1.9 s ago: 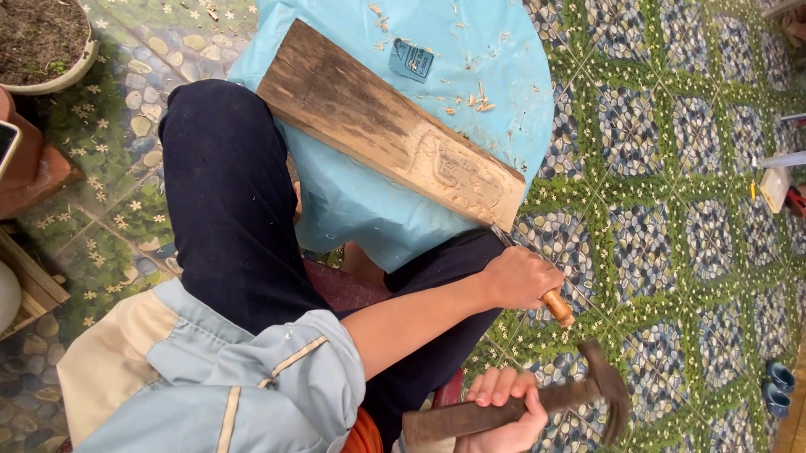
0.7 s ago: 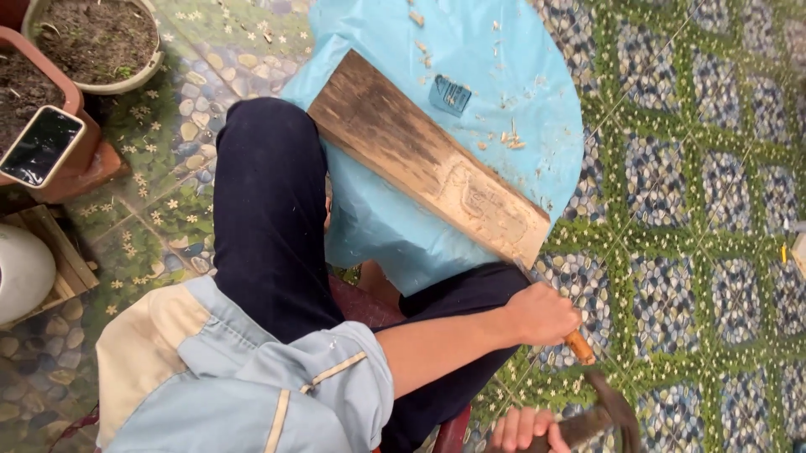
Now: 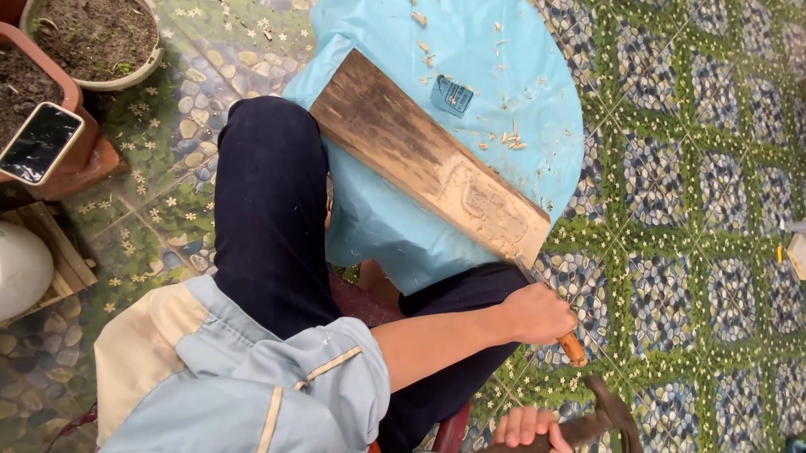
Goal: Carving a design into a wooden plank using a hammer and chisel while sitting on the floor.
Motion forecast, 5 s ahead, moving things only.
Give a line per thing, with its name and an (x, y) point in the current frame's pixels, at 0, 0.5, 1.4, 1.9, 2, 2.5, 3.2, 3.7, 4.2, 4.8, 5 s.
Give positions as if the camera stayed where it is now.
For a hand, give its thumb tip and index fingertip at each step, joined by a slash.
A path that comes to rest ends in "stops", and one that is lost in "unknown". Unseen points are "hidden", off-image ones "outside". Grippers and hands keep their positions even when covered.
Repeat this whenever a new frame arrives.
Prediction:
wood chisel with orange handle: (550, 311) (550, 309) (550, 308) (552, 304) (552, 314) (550, 311) (552, 307) (555, 299) (551, 299) (556, 291) (557, 289)
claw hammer with dark wooden handle: (560, 435) (557, 443) (562, 446) (562, 436) (564, 442) (557, 439) (559, 443) (574, 444) (564, 434) (575, 447) (571, 441)
left hand: (555, 332)/(549, 328) (557, 325)/(549, 323) (557, 329)/(552, 323) (562, 322)/(555, 321) (557, 332)/(556, 324) (554, 331)/(557, 323) (553, 331)/(555, 324) (565, 323)/(567, 318) (558, 324)/(558, 315) (561, 316)/(562, 308) (560, 311)/(561, 306)

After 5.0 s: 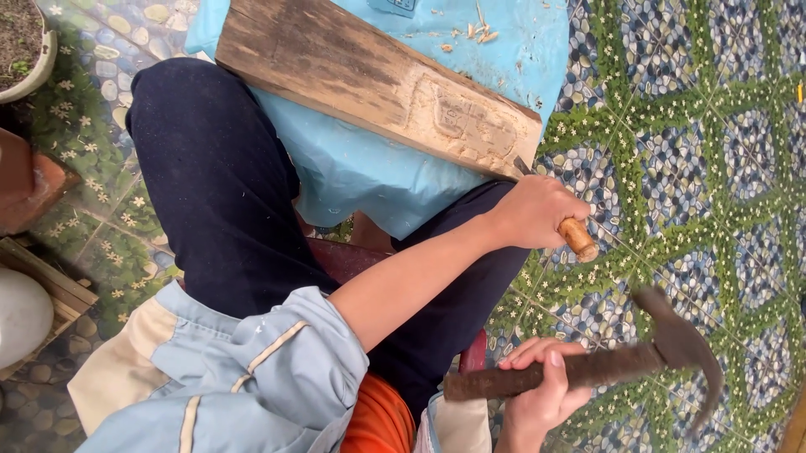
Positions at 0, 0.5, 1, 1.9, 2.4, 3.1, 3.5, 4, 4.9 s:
wood chisel with orange handle: (554, 209) (557, 201) (559, 193) (567, 189) (564, 187) (557, 196) (558, 206) (570, 192) (561, 187)
claw hammer with dark wooden handle: (584, 370) (564, 357) (572, 337) (596, 347) (614, 345) (594, 338) (598, 346) (586, 351) (602, 354)
left hand: (561, 232)/(561, 227) (561, 223)/(563, 219) (568, 217)/(566, 216) (574, 213)/(576, 211) (577, 206)/(578, 205) (568, 216)/(569, 211) (568, 229)/(567, 223) (583, 212)/(581, 207) (575, 207)/(575, 201)
right hand: (553, 356)/(548, 356) (543, 345)/(535, 345) (553, 325)/(547, 325) (573, 339)/(566, 339) (590, 333)/(587, 332) (569, 322)/(561, 330) (575, 333)/(567, 337) (564, 334)/(553, 340) (588, 334)/(575, 340)

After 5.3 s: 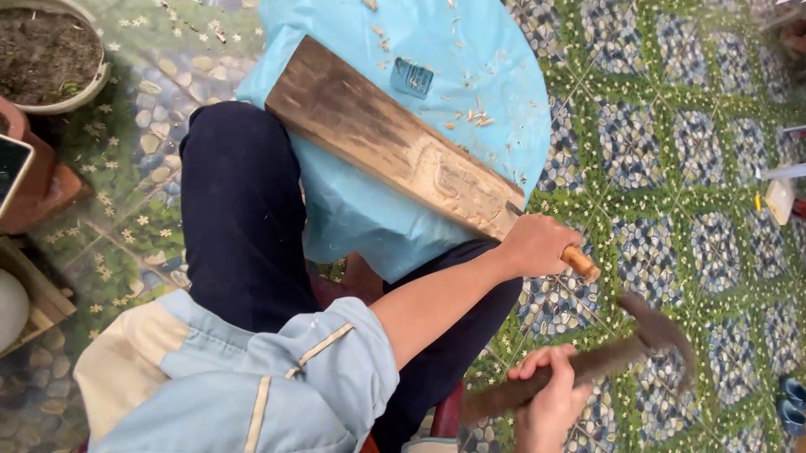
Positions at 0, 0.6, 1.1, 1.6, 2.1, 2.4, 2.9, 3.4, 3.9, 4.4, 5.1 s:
wood chisel with orange handle: (552, 240) (544, 241) (544, 265) (547, 259) (545, 256) (540, 262) (542, 264) (544, 262) (543, 257) (542, 249) (546, 243)
claw hammer with dark wooden handle: (576, 369) (583, 382) (582, 378) (572, 385) (558, 380) (562, 393) (593, 418) (583, 409) (582, 403) (575, 390) (568, 379)
left hand: (560, 259)/(559, 257) (553, 259)/(558, 256) (551, 287)/(552, 280) (553, 277)/(555, 275) (554, 277)/(554, 274) (548, 282)/(550, 277) (551, 284)/(552, 280) (549, 282)/(553, 277) (548, 278)/(550, 273) (548, 271)/(551, 266) (551, 263)/(555, 260)
right hand: (562, 360)/(552, 361) (570, 366)/(567, 368) (567, 365)/(558, 371) (558, 376)/(549, 383) (548, 366)/(538, 371) (550, 376)/(542, 386) (574, 398)/(558, 400) (561, 389)/(556, 397) (561, 388)/(555, 394) (558, 379)/(551, 385) (551, 364)/(545, 371)

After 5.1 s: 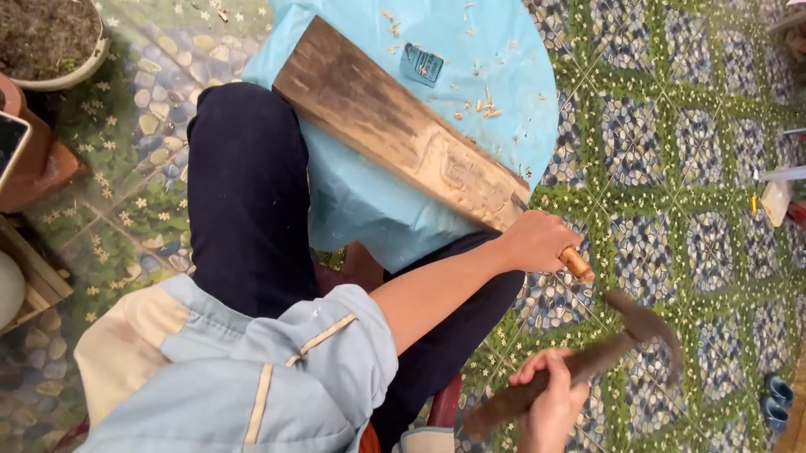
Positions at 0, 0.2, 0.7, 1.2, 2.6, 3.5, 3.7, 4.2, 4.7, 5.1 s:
wood chisel with orange handle: (552, 238) (553, 237) (543, 255) (552, 248) (547, 253) stops
claw hammer with dark wooden handle: (567, 372) (581, 393) (601, 396) (589, 385) (569, 380) (579, 403) (570, 398) (566, 390) (565, 389) (577, 393)
left hand: (556, 257)/(559, 254) (555, 257)/(559, 255) (543, 280)/(548, 270) (558, 266)/(559, 262) (550, 274)/(551, 268) stops
right hand: (551, 357)/(544, 363) (561, 369)/(552, 373) (593, 380)/(580, 389) (585, 370)/(571, 377) (555, 372)/(547, 377) (597, 389)/(578, 391) (588, 381)/(570, 387) (579, 373)/(564, 377) (569, 370)/(556, 379) (592, 377)/(575, 380)

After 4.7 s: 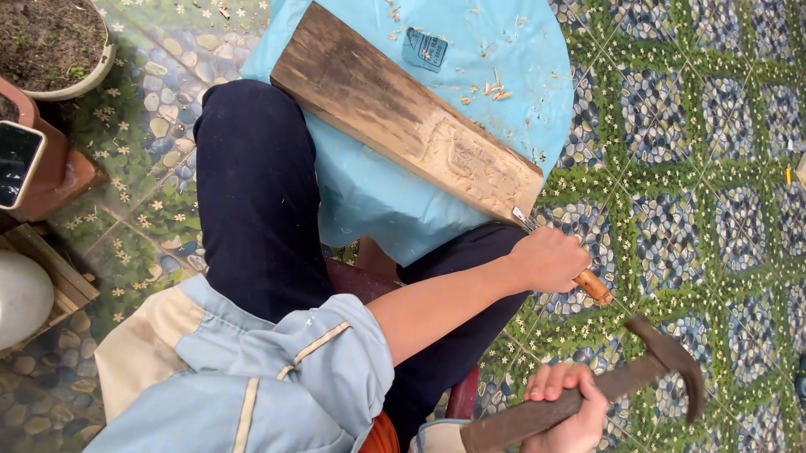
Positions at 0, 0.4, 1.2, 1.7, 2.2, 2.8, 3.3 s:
wood chisel with orange handle: (560, 257) (560, 254) (555, 255) (548, 253) (546, 250) (543, 247) (483, 212)
claw hammer with dark wooden handle: (583, 396) (595, 402) (568, 385) (579, 393) (560, 381) (545, 391) (520, 404)
left hand: (566, 271)/(562, 266) (566, 273)/(562, 267) (555, 271)/(553, 268) (552, 269)/(549, 264) (552, 264)/(548, 262) (549, 263)/(543, 261) (488, 231)/(519, 218)
right hand: (587, 377)/(572, 386) (611, 385)/(593, 389) (583, 367)/(566, 372) (600, 375)/(583, 381) (577, 361)/(560, 368) (563, 373)/(544, 379) (533, 388)/(515, 393)

